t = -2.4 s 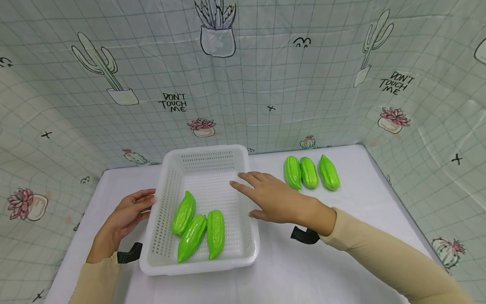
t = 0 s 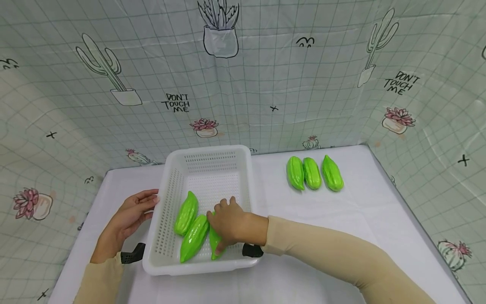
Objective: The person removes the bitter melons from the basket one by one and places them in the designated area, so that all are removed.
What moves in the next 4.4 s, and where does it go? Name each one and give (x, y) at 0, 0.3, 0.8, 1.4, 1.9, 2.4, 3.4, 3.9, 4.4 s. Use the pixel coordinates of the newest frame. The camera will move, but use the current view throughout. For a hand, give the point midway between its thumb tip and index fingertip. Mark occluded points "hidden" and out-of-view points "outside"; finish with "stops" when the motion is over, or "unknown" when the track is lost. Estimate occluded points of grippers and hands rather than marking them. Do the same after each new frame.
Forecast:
green bitter melon: (216, 236) (215, 236) (212, 236) (213, 235) (214, 234) (214, 233) (232, 209) (254, 198) (280, 198)
right hand: (215, 233) (218, 233) (217, 232) (215, 232) (214, 232) (216, 230) (231, 209) (252, 200) (279, 198)

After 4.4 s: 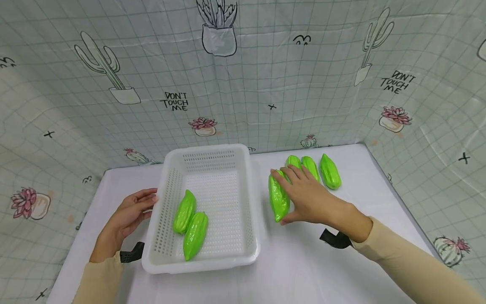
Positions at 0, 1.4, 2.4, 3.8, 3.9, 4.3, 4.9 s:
green bitter melon: (279, 196) (301, 210) (302, 207) (301, 201) stops
right hand: (278, 196) (300, 212) (300, 211) (286, 198) (284, 198) (270, 196) (242, 200)

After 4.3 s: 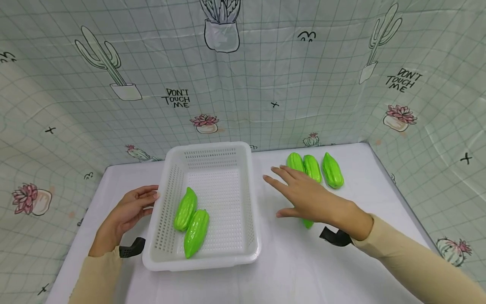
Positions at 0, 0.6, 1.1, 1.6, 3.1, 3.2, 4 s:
right hand: (272, 195) (244, 199) (228, 203) (212, 212) (199, 236) (199, 236) (204, 233)

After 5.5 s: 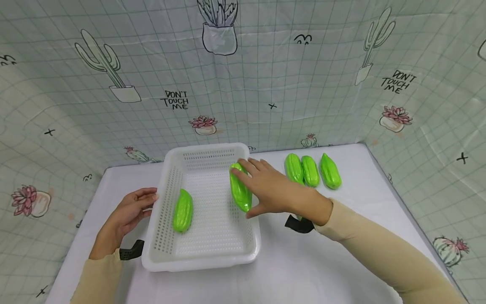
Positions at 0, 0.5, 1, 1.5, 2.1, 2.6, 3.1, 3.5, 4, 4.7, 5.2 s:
green bitter melon: (241, 187) (271, 185) (293, 191) (309, 196) (320, 203) (319, 206) (317, 205) (315, 204) (313, 202) (311, 198) (311, 198)
right hand: (241, 192) (272, 190) (296, 194) (313, 198) (323, 207) (321, 210) (319, 209) (318, 209) (317, 207) (317, 204) (307, 194)

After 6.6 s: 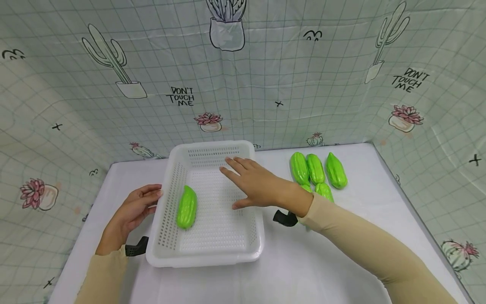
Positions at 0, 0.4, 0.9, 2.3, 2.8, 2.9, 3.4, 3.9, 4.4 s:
green bitter melon: (188, 208) (188, 208) (188, 208) (186, 208) (189, 207) (189, 207) (197, 196) (215, 187) (244, 177)
right hand: (229, 187) (210, 193) (197, 197) (186, 209) (187, 210) (188, 209) (194, 200) (212, 191) (239, 180)

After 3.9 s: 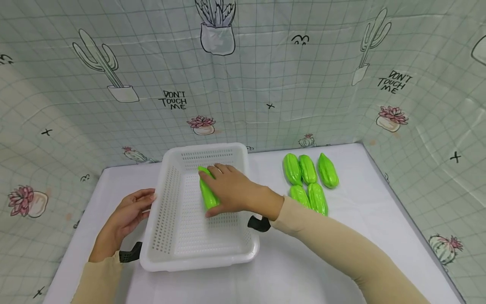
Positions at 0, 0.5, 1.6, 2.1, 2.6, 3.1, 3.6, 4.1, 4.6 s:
green bitter melon: (209, 189) (237, 178) (295, 176) (308, 187) (323, 191) (338, 196) (338, 201) (338, 205) (338, 205)
right hand: (206, 193) (233, 181) (289, 176) (301, 186) (316, 191) (331, 197) unknown

